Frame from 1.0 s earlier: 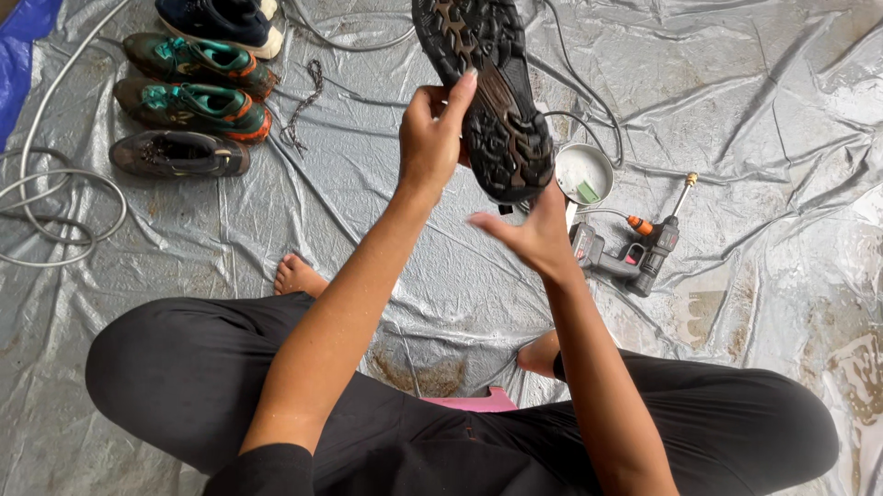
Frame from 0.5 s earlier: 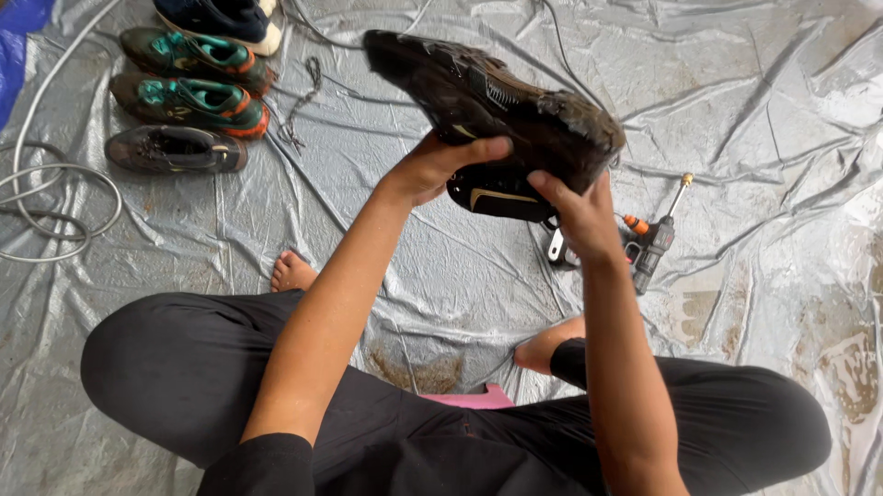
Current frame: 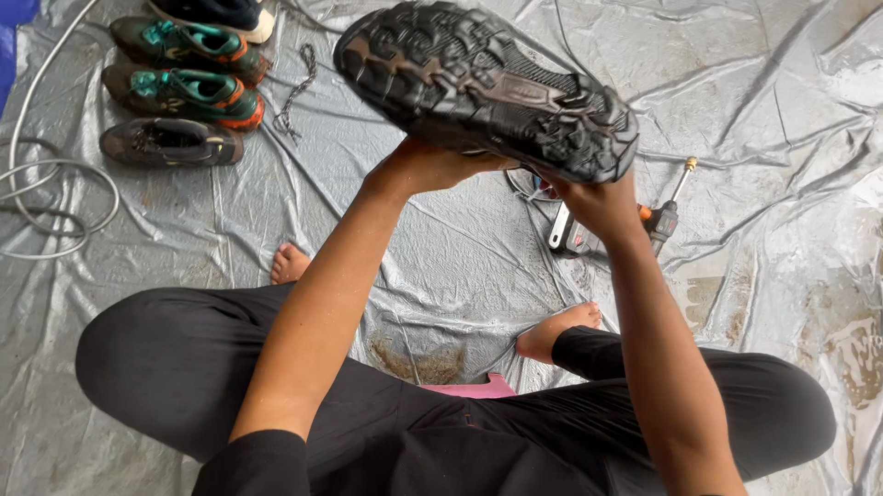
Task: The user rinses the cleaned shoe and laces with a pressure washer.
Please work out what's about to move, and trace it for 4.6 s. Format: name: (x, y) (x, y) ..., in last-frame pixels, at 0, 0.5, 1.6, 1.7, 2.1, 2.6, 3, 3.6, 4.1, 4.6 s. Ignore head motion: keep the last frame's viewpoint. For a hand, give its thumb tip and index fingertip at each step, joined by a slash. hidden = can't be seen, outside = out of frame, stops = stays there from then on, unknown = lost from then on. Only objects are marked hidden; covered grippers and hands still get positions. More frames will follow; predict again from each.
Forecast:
black hiking shoe: (486, 94) (476, 90) (463, 74) (462, 75) (462, 74) (462, 75) (463, 79) (497, 126) (450, 233) (451, 236)
left hand: (518, 167)/(507, 152) (515, 150)/(496, 135) (503, 128)/(491, 112) (504, 127)/(491, 110) (503, 127)/(491, 107) (502, 127)/(488, 102) (488, 146)/(485, 127) (485, 137)/(463, 144) (452, 244)/(441, 257) (443, 254)/(424, 235)
right hand: (536, 180)/(536, 177) (513, 170)/(518, 162) (523, 139)/(529, 166) (522, 139)/(530, 167) (521, 138)/(528, 162) (519, 139)/(526, 159) (502, 159)/(520, 166) (527, 160)/(494, 177) (468, 236)/(476, 247) (472, 265)/(471, 236)

